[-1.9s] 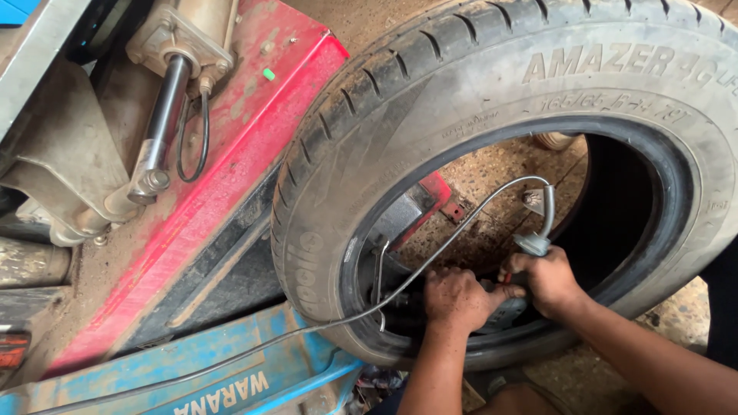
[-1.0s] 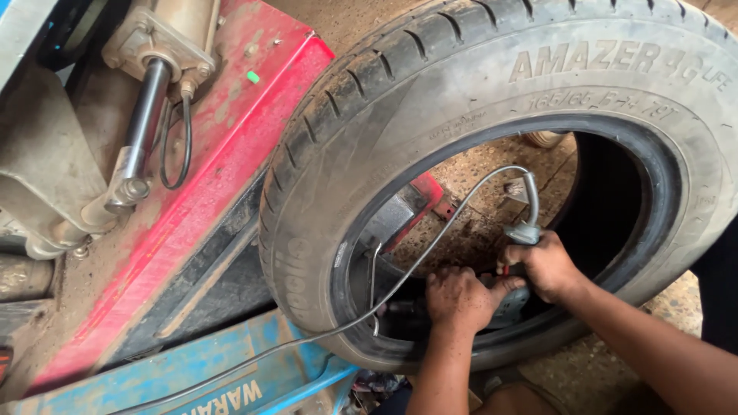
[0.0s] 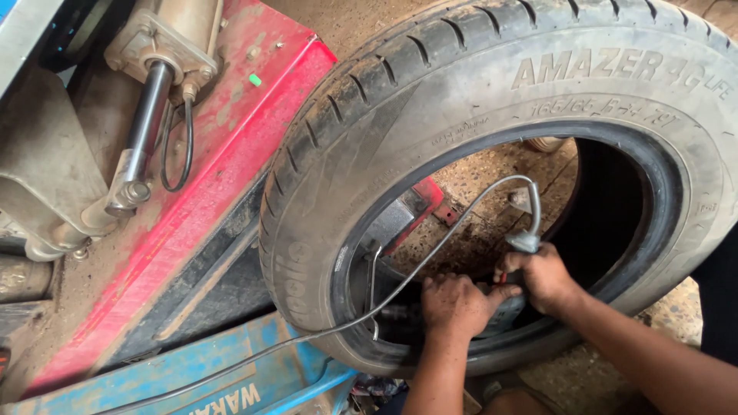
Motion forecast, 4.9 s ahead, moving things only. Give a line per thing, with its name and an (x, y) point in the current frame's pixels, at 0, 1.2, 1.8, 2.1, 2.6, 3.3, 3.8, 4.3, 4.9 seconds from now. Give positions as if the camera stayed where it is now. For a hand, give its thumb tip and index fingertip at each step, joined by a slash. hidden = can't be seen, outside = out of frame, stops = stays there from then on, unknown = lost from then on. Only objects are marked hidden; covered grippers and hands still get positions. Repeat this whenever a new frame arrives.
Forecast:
grey-green corded electric drill: (505, 299) (509, 296) (510, 296) (508, 297) (525, 284) (513, 291) (511, 294) (510, 296) (516, 293)
left hand: (520, 293)/(464, 290) (523, 292)/(467, 286) (523, 291)/(471, 291) (522, 291)/(466, 287) (537, 273)/(489, 281) (525, 285)/(471, 284) (522, 285)/(470, 289) (519, 285)/(468, 289) (524, 283)/(482, 280)
right hand: (508, 262)/(505, 262) (512, 261)/(508, 262) (511, 263)/(508, 262) (512, 264)/(508, 263) (519, 250)/(519, 253) (510, 257)/(508, 257) stops

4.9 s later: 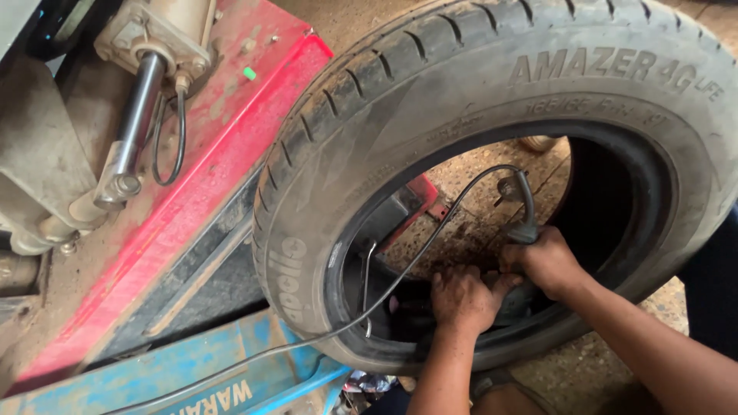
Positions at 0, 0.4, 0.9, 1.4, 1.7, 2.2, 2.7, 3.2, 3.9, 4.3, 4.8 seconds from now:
left hand: (522, 279)/(479, 276) (515, 288)/(473, 276) (512, 285)/(473, 267) (530, 279)/(476, 264) (531, 273)/(485, 267) (524, 282)/(476, 264) (526, 286)/(489, 271) (518, 286)/(465, 270) (522, 289)/(474, 267) (528, 293)/(481, 264) (532, 289)/(490, 263)
right hand: (508, 255)/(507, 256) (504, 265)/(505, 263) (507, 265)/(505, 266) (522, 258)/(522, 255) (522, 252)/(520, 248) (515, 259)/(515, 257) (521, 263)/(517, 263) (511, 263)/(508, 261) (516, 272)/(514, 271) (524, 269)/(526, 268) (525, 269)/(528, 268)

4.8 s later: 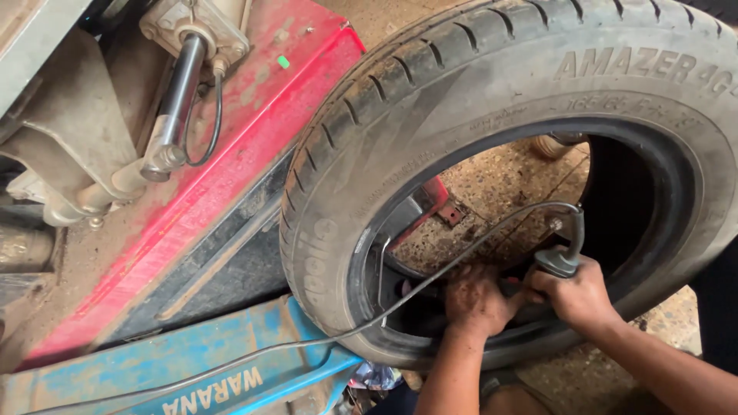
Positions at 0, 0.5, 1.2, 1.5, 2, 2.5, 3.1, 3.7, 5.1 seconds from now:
grey-green corded electric drill: (525, 303) (526, 295) (521, 296) (511, 297) (517, 299) (519, 300) (516, 297) (518, 298) (508, 297)
left hand: (539, 298)/(496, 271) (541, 283)/(502, 282) (534, 282)/(489, 292) (524, 288)/(475, 292) (531, 286)/(482, 292) (534, 288)/(483, 299) (528, 286)/(481, 289) (529, 285)/(481, 287) (518, 289)/(469, 268)
right hand: (533, 278)/(536, 278) (529, 263)/(527, 258) (520, 261)/(514, 257) (516, 263)/(511, 262) (518, 264)/(515, 263) (521, 263)/(518, 265) (520, 263)/(518, 263) (521, 263)/(517, 261) (514, 269)/(512, 266)

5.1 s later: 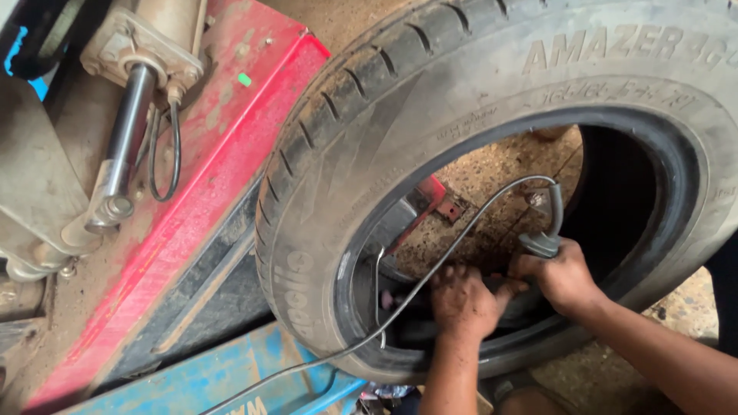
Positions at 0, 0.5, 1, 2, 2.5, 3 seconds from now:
grey-green corded electric drill: (517, 296) (513, 296) (519, 294) (538, 291) (535, 294) (530, 297)
left hand: (526, 287)/(474, 269) (522, 289)/(470, 282) (530, 288)/(475, 272) (546, 280)/(496, 280) (544, 283)/(493, 290) (542, 285)/(485, 290)
right hand: (520, 266)/(517, 263) (519, 265)/(516, 262) (528, 265)/(525, 261) (535, 258)/(535, 255) (531, 256)/(529, 256) (528, 262)/(529, 257)

